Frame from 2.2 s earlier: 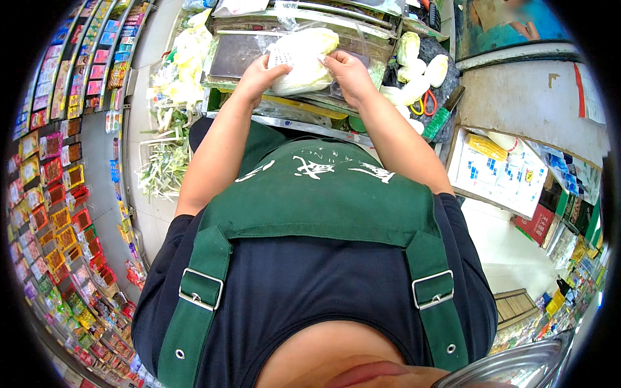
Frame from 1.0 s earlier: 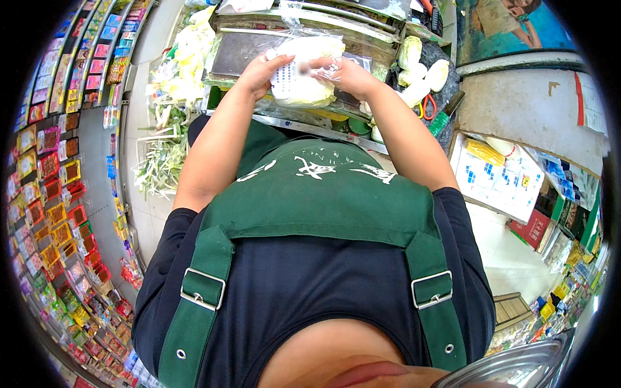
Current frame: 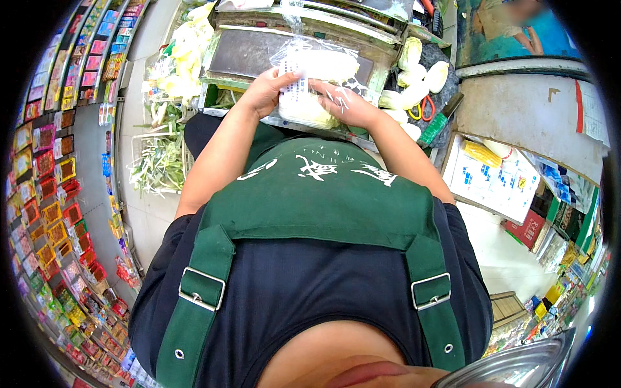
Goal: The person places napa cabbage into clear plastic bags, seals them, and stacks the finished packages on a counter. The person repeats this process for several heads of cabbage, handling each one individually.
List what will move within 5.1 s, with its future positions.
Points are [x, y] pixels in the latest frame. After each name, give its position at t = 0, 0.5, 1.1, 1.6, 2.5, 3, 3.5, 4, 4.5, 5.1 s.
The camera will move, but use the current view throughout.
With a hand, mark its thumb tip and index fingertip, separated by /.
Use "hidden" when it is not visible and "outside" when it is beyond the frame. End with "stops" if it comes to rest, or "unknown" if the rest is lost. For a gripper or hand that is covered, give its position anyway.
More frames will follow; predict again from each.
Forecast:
clear plastic bag of napa cabbages: [314, 83] [319, 72] [328, 58] [322, 55] [318, 56] [310, 59] [316, 68] [313, 68] [311, 76] [308, 83]
left hand: [296, 71]/[303, 70] [303, 53]/[283, 44] [349, 70]/[333, 43] [327, 69]/[326, 59] [328, 69]/[324, 60] [340, 77]/[336, 67] [306, 66]/[283, 54] [308, 72]/[303, 56] [315, 88]/[311, 76] [281, 63]/[268, 75]
right hand: [320, 101]/[304, 85] [319, 87]/[307, 67] [313, 90]/[304, 79] [311, 89]/[304, 83] [336, 91]/[328, 77] [326, 76]/[319, 50] [336, 74]/[327, 47] [334, 73]/[327, 41] [335, 79]/[323, 49] [324, 81]/[318, 53]

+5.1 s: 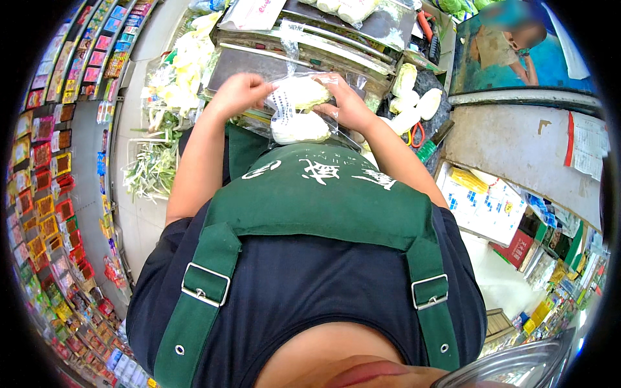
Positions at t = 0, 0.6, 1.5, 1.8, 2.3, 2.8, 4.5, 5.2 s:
clear plastic bag of napa cabbages: [301, 109] [300, 108] [312, 94] [312, 96] [312, 94] [311, 94] [303, 95] [305, 99]
left hand: [276, 89]/[263, 98] [316, 75]/[317, 74] [347, 59]/[347, 58] [348, 62]/[347, 61] [347, 59]/[345, 60] [345, 61]/[346, 60] [295, 80]/[276, 65] [290, 80]/[263, 69]
right hand: [317, 108]/[313, 79] [317, 108]/[320, 77] [343, 98]/[339, 76] [333, 98]/[336, 77] [334, 93]/[335, 69] [330, 93]/[332, 66] [311, 108]/[300, 98] unknown

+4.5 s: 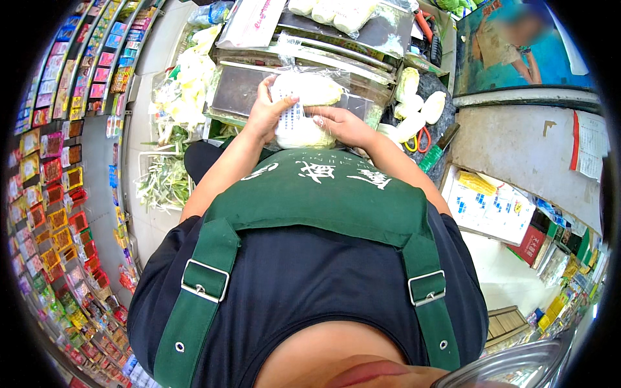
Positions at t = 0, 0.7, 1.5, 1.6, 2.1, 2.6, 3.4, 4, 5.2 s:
clear plastic bag of napa cabbages: [307, 109] [310, 112] [343, 100] [334, 104] [312, 101] [312, 101] [309, 110] [311, 110] [299, 98]
left hand: [297, 96]/[279, 79] [293, 95]/[266, 84] [282, 93]/[296, 98] [277, 85]/[299, 90] [297, 85]/[298, 83] [310, 103]/[310, 91] [334, 65]/[327, 66] [340, 65]/[335, 69] [310, 128]/[307, 111]

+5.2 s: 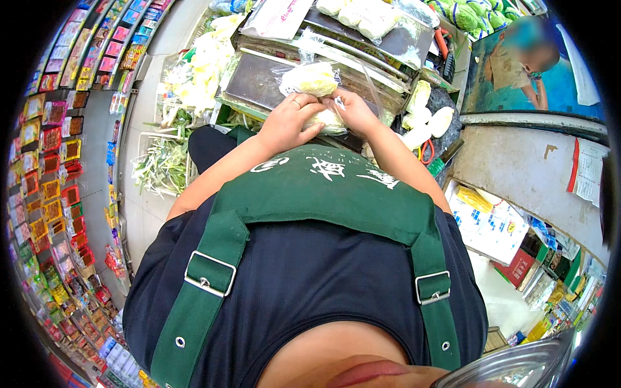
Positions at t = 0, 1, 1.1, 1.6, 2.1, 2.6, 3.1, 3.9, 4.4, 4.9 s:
clear plastic bag of napa cabbages: [313, 95] [321, 101] [324, 106] stops
small napa cabbage: hidden [412, 175] [412, 175] [401, 174] [400, 172] [419, 164] stops
left hand: [321, 125]/[321, 108] [318, 107]/[318, 103] [314, 108]/[315, 104] [314, 109]/[315, 104] [312, 115]/[313, 110] [312, 113]/[314, 104] [313, 113]/[317, 105] [318, 114]/[322, 105] [318, 117]/[321, 106] [312, 118]/[318, 107]
right hand: [323, 102]/[317, 101] [319, 127]/[314, 120] [333, 123]/[329, 116] [403, 163]/[405, 158] [398, 180]/[403, 161] [434, 137]/[442, 128] [439, 121]/[436, 111] [470, 124]/[434, 101] [456, 120]/[419, 98] [447, 123]/[454, 111]

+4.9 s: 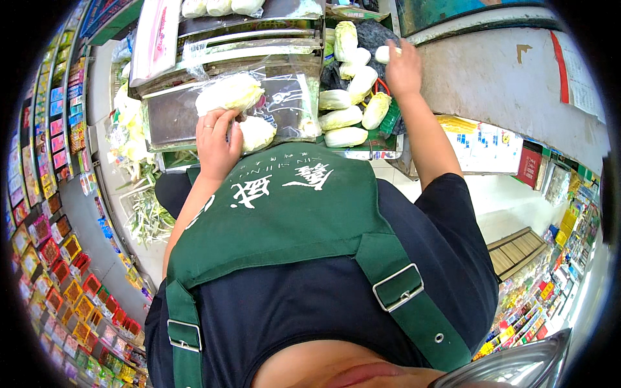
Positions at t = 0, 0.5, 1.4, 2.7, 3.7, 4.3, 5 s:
clear plastic bag of napa cabbages: [243, 109] [243, 106] [241, 107] [227, 94] [223, 84] [252, 96] [255, 100]
small napa cabbage: [362, 83] [362, 85] [391, 62] [260, 102] [261, 97] [287, 99] [271, 102]
small napa cabbage: [386, 54] [373, 41] stops
left hand: [235, 125]/[235, 113] [233, 124]/[234, 112] [235, 123]/[237, 113] [225, 111]/[227, 97] [210, 86]/[205, 86] [234, 93]/[244, 94] [238, 92]/[250, 96]
right hand: [391, 55]/[393, 39] [368, 81]/[363, 77] [431, 73]/[393, 31] [262, 116]/[257, 92] [263, 112]/[263, 85] [301, 115]/[299, 81] [291, 116]/[282, 82]

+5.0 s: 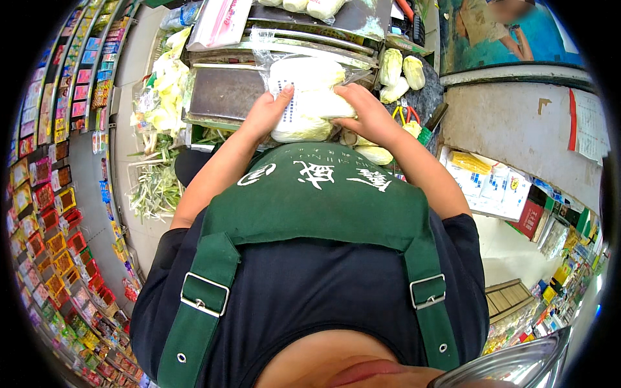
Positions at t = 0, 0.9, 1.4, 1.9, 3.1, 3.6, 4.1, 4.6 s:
clear plastic bag of napa cabbages: [305, 99] [300, 100] [304, 97] [305, 100] [291, 98] [283, 93] [295, 106] [296, 102]
small napa cabbage: [323, 104] [316, 110] [318, 103] [313, 104] hidden hidden [303, 113] [304, 106]
left hand: [291, 87]/[298, 94] [276, 78]/[284, 75] [268, 74]/[287, 73] [277, 78]/[282, 75] [281, 91]/[279, 83] [274, 79]/[263, 70] [276, 88]/[273, 76] [279, 71]/[285, 71]
right hand: [336, 122]/[335, 89] [329, 127]/[326, 96] [325, 114]/[329, 91] [325, 100]/[324, 103] [296, 107]/[300, 102] [277, 102]/[292, 102] [303, 114]/[306, 107] [325, 76]/[323, 75]

